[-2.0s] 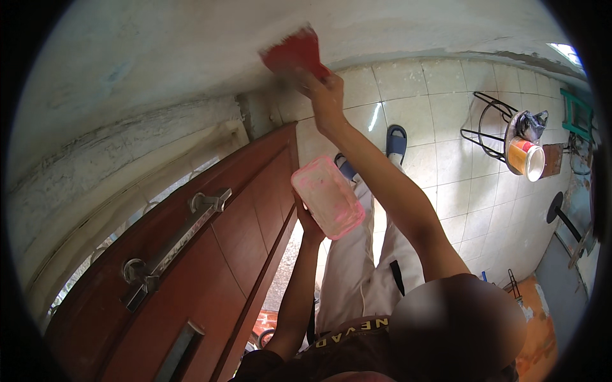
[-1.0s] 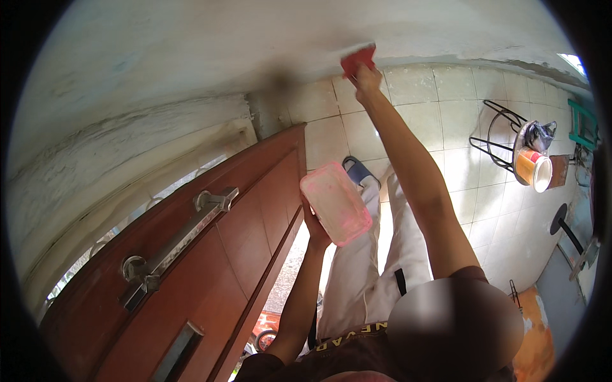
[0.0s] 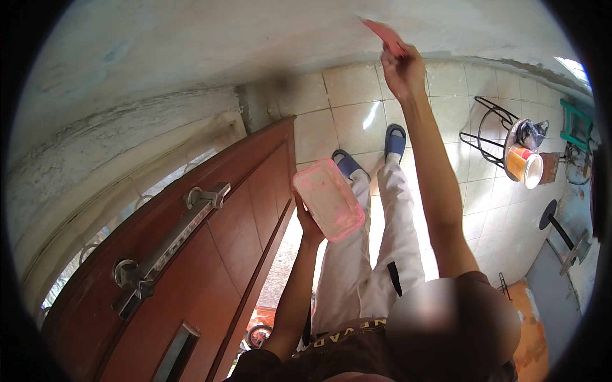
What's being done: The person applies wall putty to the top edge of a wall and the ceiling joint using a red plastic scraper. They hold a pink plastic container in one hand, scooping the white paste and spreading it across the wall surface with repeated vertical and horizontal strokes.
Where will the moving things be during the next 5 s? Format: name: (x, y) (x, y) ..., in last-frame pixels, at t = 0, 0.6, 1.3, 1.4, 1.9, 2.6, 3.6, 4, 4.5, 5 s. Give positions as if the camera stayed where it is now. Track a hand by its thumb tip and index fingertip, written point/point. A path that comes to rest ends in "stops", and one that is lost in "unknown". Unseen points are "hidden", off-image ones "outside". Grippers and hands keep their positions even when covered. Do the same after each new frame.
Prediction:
red plastic scraper: (386, 36) (288, 43) (339, 34) (277, 51) (406, 54) (415, 48) (466, 39) (419, 173) (426, 167) (454, 151)
pink plastic container: (329, 200) (327, 200) (330, 199) (332, 196) (340, 198) (390, 185) (390, 183) (386, 162) (396, 165) (403, 157)
left hand: (294, 194)/(320, 180) (294, 194)/(317, 181) (297, 192)/(320, 181) (298, 189)/(322, 177) (308, 193)/(331, 179) (358, 185)/(376, 169) (357, 187)/(376, 167) (353, 171)/(367, 149) (366, 167)/(377, 149) (366, 158)/(380, 140)
right hand: (401, 45)/(395, 37) (291, 61)/(289, 61) (332, 42)/(326, 45) (295, 71)/(292, 67) (406, 53)/(405, 51) (423, 52)/(421, 50) (488, 52)/(484, 49) (430, 169)/(430, 167) (438, 162)/(436, 160) (457, 139)/(448, 140)

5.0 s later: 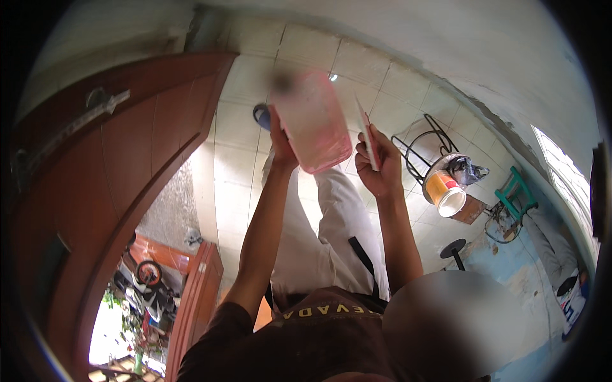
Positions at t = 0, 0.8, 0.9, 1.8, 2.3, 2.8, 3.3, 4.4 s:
red plastic scraper: (366, 134) (408, 27) (429, 42) (392, 41) (348, 24) (430, 33) (390, 18) (384, 88)
pink plastic container: (312, 121) (278, 132) (280, 133) (293, 134) (286, 138) (289, 137) (293, 141) (286, 126)
left hand: (271, 109)/(295, 97) (242, 127)/(268, 115) (243, 128)/(268, 117) (258, 125)/(283, 117) (250, 131)/(276, 121) (254, 130)/(280, 121) (257, 131)/(283, 122) (244, 114)/(280, 104)
right hand: (375, 124)/(364, 121) (420, 38)/(419, 31) (440, 55)/(435, 47) (397, 42)/(396, 40) (355, 33)/(352, 29) (447, 47)/(442, 40) (389, 17)/(385, 16) (408, 106)/(406, 101)

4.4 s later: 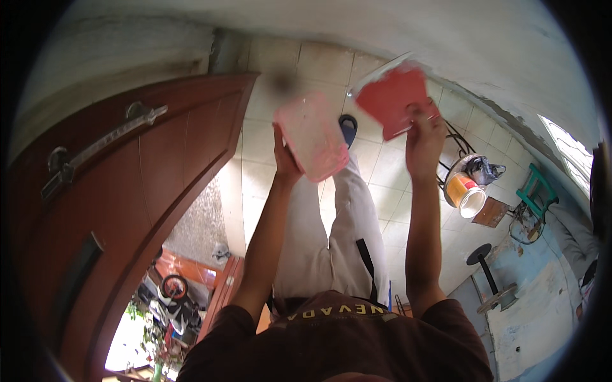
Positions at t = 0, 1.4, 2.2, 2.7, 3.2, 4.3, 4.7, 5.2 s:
red plastic scraper: (394, 95) (365, 121) (359, 32) (358, 12) (408, 33) (384, 57) (412, 19) (384, 38)
pink plastic container: (312, 137) (303, 123) (285, 136) (290, 142) (287, 144) (307, 146) (292, 145) (289, 143)
left hand: (273, 127)/(305, 117) (267, 112)/(297, 110) (253, 124)/(281, 121) (260, 126)/(288, 123) (260, 130)/(283, 129) (277, 129)/(305, 127) (260, 130)/(287, 127) (257, 126)/(287, 124)
right hand: (416, 109)/(414, 105) (377, 120)/(370, 114) (357, 40)/(355, 39) (358, 23)/(352, 19) (408, 30)/(403, 29) (390, 58)/(388, 58) (428, 32)/(422, 27) (394, 44)/(387, 37)

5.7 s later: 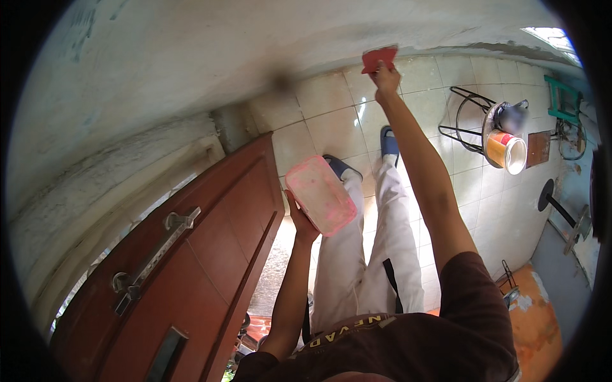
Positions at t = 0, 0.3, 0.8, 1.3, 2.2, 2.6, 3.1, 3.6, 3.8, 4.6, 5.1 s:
red plastic scraper: (379, 59) (297, 49) (372, 61) (339, 84) (406, 149) (407, 124) (354, 40) (358, 65) (346, 38) (352, 29) (316, 54)
pink plastic container: (314, 199) (312, 201) (318, 197) (329, 190) (372, 146) (356, 162) (353, 179) (357, 179) (356, 181) (360, 181) (360, 186)
right hand: (379, 59)/(379, 59) (291, 59)/(284, 63) (371, 56)/(370, 55) (349, 90)/(343, 87) (416, 147)/(414, 146) (415, 115)/(407, 115) (364, 36)/(354, 36) (368, 58)/(358, 56) (362, 34)/(351, 33) (381, 28)/(366, 25) (315, 53)/(310, 56)

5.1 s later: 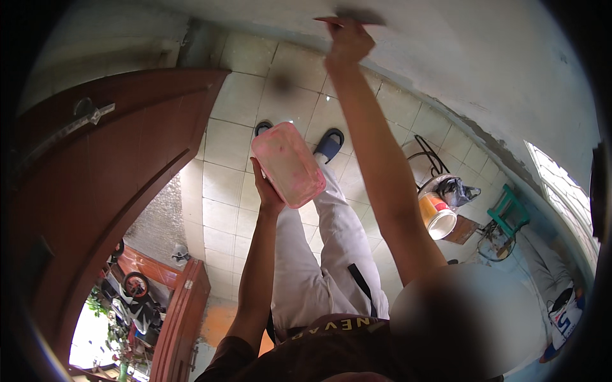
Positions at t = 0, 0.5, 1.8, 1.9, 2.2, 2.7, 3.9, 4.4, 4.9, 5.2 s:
red plastic scraper: (342, 21) (376, 56) (302, 36) (347, 52) (390, 45) (270, 131) (343, 58) (316, 43) (337, 24) (303, 13)
pink plastic container: (289, 165) (281, 161) (241, 151) (247, 151) (240, 153) (238, 121) (237, 129) (238, 139) (238, 145) (239, 144)
left hand: (252, 161)/(276, 149) (245, 149)/(273, 143) (207, 136)/(236, 132) (212, 134)/(242, 132) (207, 135)/(239, 135) (204, 110)/(233, 104) (203, 115)/(232, 108) (204, 124)/(234, 118) (204, 130)/(233, 126) (205, 128)/(236, 123)
right hand: (343, 19)/(336, 18) (374, 59)/(376, 55) (309, 41)/(306, 41) (357, 56)/(353, 54) (403, 63)/(400, 61) (278, 134)/(283, 134) (348, 59)/(348, 58) (316, 49)/(315, 49) (337, 25)/(338, 24) (302, 26)/(301, 22)

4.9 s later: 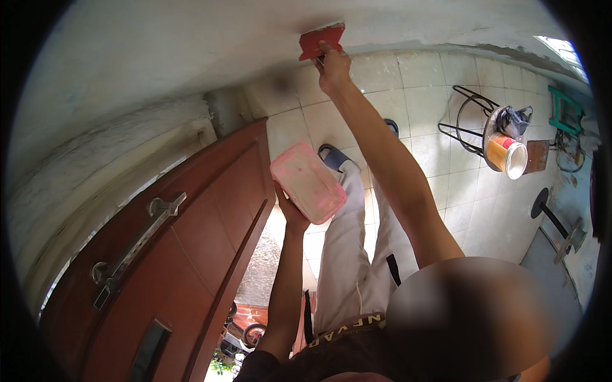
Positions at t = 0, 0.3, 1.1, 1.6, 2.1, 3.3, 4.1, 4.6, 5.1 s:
red plastic scraper: (321, 40) (289, 50) (334, 50) (297, 64) (348, 39) (354, 25) (278, 38) (353, 49) (233, 63)
right hand: (322, 41)/(322, 39) (297, 61)/(294, 58) (333, 54)/(332, 52) (307, 62)/(299, 65) (368, 41)/(362, 42) (380, 36)/(373, 31) (279, 46)/(276, 42) (351, 49)/(351, 47) (249, 70)/(246, 63)

